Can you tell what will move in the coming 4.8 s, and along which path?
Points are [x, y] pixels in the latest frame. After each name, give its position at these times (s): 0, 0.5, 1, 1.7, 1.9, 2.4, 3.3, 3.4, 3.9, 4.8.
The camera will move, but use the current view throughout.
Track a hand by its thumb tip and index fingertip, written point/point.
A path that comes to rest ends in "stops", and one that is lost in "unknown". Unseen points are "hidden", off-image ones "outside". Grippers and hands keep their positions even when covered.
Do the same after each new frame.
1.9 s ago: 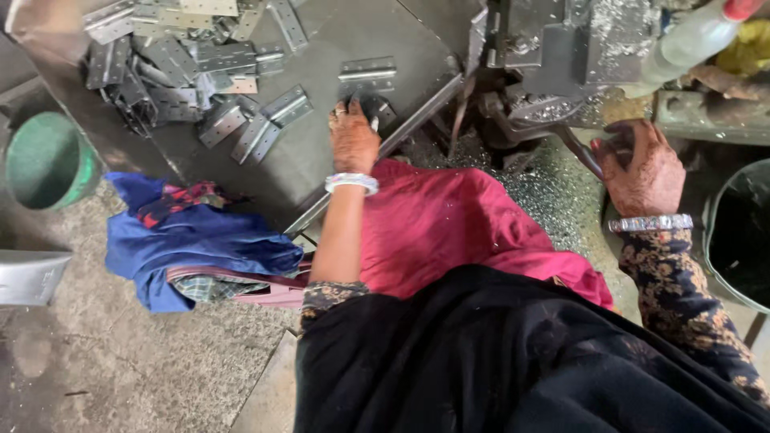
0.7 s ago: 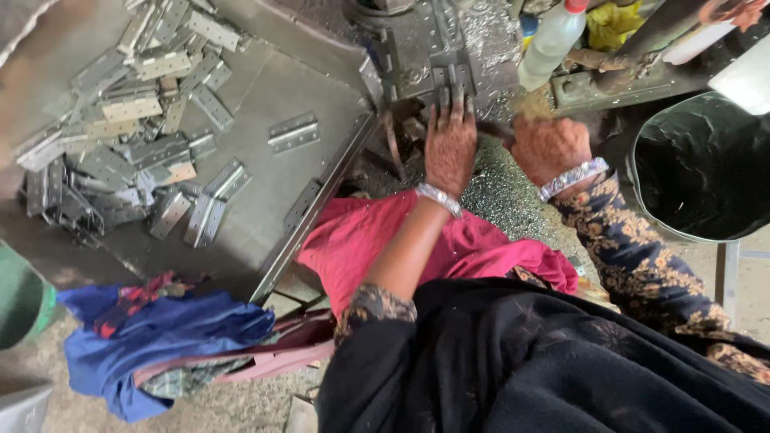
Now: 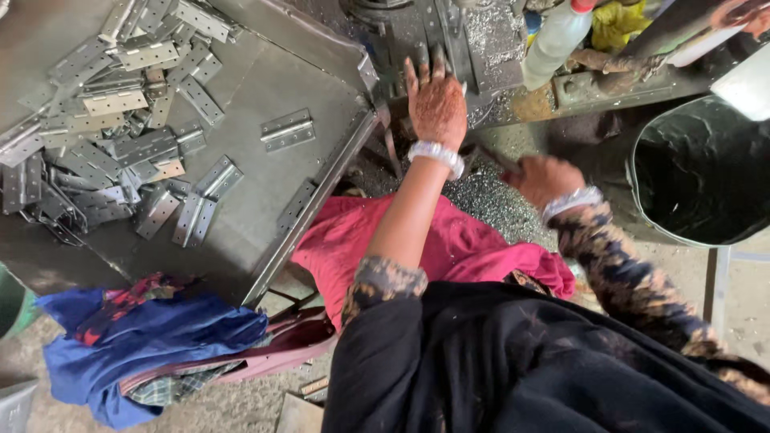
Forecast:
metal press lever handle: [496, 158] [497, 168] [498, 175] [503, 149] [495, 153] [497, 174] [502, 163] [497, 173] [501, 179] [524, 146]
steel hinge: [438, 58] [431, 42] [427, 29] [448, 43] [446, 84] [439, 65] [432, 38] [434, 34] [434, 21] hidden
steel hinge: [194, 220] [194, 220] [194, 220] [194, 220] [194, 220] [194, 220] [194, 220] [194, 220] [194, 220] [176, 151]
steel hinge with orange end: [161, 171] [161, 171] [161, 171] [161, 171] [161, 171] [161, 171] [161, 171] [161, 171] [161, 171] [161, 213]
steel hinge: [156, 213] [156, 213] [156, 213] [156, 213] [156, 213] [156, 213] [156, 213] [156, 213] [156, 213] [167, 197]
left hand: [464, 85]/[450, 79] [451, 72]/[442, 64] [451, 48]/[442, 41] [484, 61]/[470, 56] [468, 108]/[452, 105] [469, 85]/[445, 67] [456, 80]/[447, 67] [458, 76]/[446, 60] [463, 49]/[457, 46] [209, 143]/[195, 142]
right hand: [505, 182]/[526, 180] [503, 187]/[525, 189] [499, 194]/[519, 190] [497, 157]/[517, 141] [487, 171]/[515, 156] [498, 189]/[520, 188] [501, 183]/[522, 181] [502, 184]/[518, 187] [502, 187]/[519, 183] [554, 134]/[570, 132]

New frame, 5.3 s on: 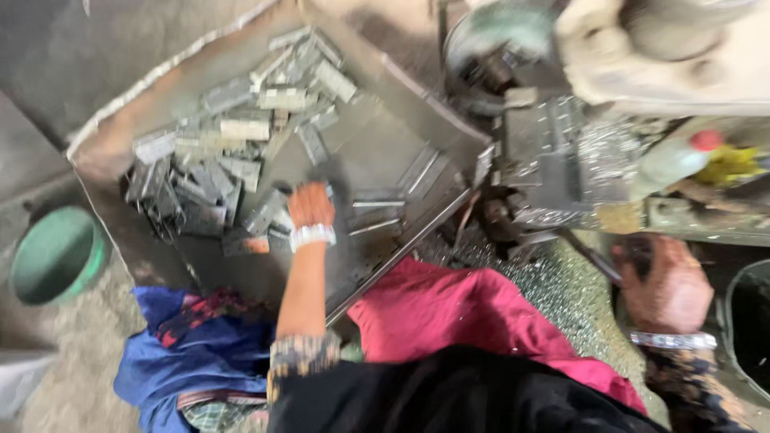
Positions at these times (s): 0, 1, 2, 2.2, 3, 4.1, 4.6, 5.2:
metal press lever handle: [590, 253] [577, 254] [569, 273] [574, 253] [570, 243] [574, 261] [569, 255] [570, 272]
steel hinge: [315, 195] [559, 179] [548, 159] [542, 148] [555, 173] [548, 163] [545, 151] [543, 153]
steel hinge: [267, 213] [291, 208] stops
left hand: [324, 186]/[323, 186] [562, 204]/[541, 176] [553, 178]/[543, 160] [551, 166]/[542, 151] [546, 189]/[543, 165] [560, 192]/[540, 169] [554, 175]/[544, 161] [547, 180]/[542, 163]
right hand: [617, 250]/[643, 248] [563, 276]/[595, 263] [573, 287]/[591, 290] [575, 289]/[598, 294] [587, 256]/[618, 245] [572, 288]/[596, 289] [576, 279]/[603, 290] [566, 288]/[585, 297]

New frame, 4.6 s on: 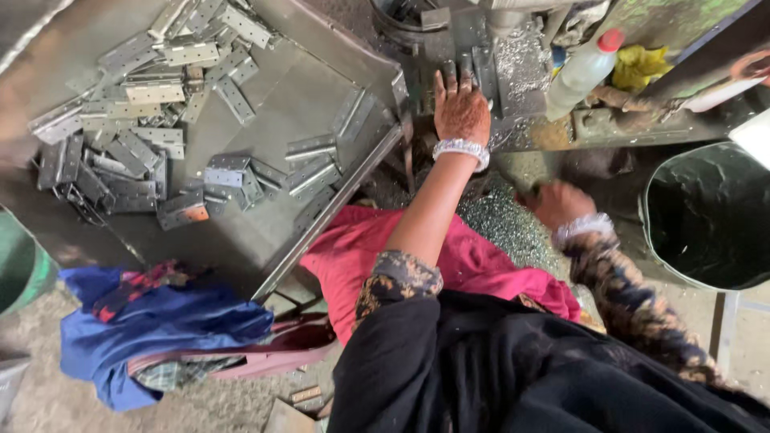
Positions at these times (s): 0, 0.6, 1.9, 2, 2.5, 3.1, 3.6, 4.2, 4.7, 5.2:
metal press lever handle: [508, 178] [509, 193] [523, 173] [521, 173] [538, 171] [523, 175] [514, 171] [527, 146] [515, 151] [505, 155]
steel hinge with orange end: [183, 210] [183, 210] [183, 210] [183, 210] [178, 216] [330, 174] stops
steel hinge: [225, 171] [225, 171] [225, 171] [218, 178] [302, 153] stops
steel hinge: [235, 101] [235, 101] [235, 101] [235, 101] [235, 101] [240, 108] [256, 134] [424, 161] [483, 105] [477, 98]
left hand: [483, 99]/[473, 87] [476, 105]/[471, 88] [286, 142]/[260, 126] [266, 150]/[220, 147] [275, 184]/[253, 155] [271, 130]/[251, 132] [261, 140]/[264, 141] [428, 177]/[423, 165] [461, 115]/[462, 84] [485, 120]/[470, 91]
right hand: [516, 199]/[541, 206] [508, 210]/[527, 215] [550, 163]/[563, 152] [555, 164]/[565, 152] [570, 161]/[576, 162] [553, 169]/[565, 165] [540, 172]/[558, 166] [435, 200]/[437, 167] [514, 131]/[520, 112] [530, 169]/[544, 168]

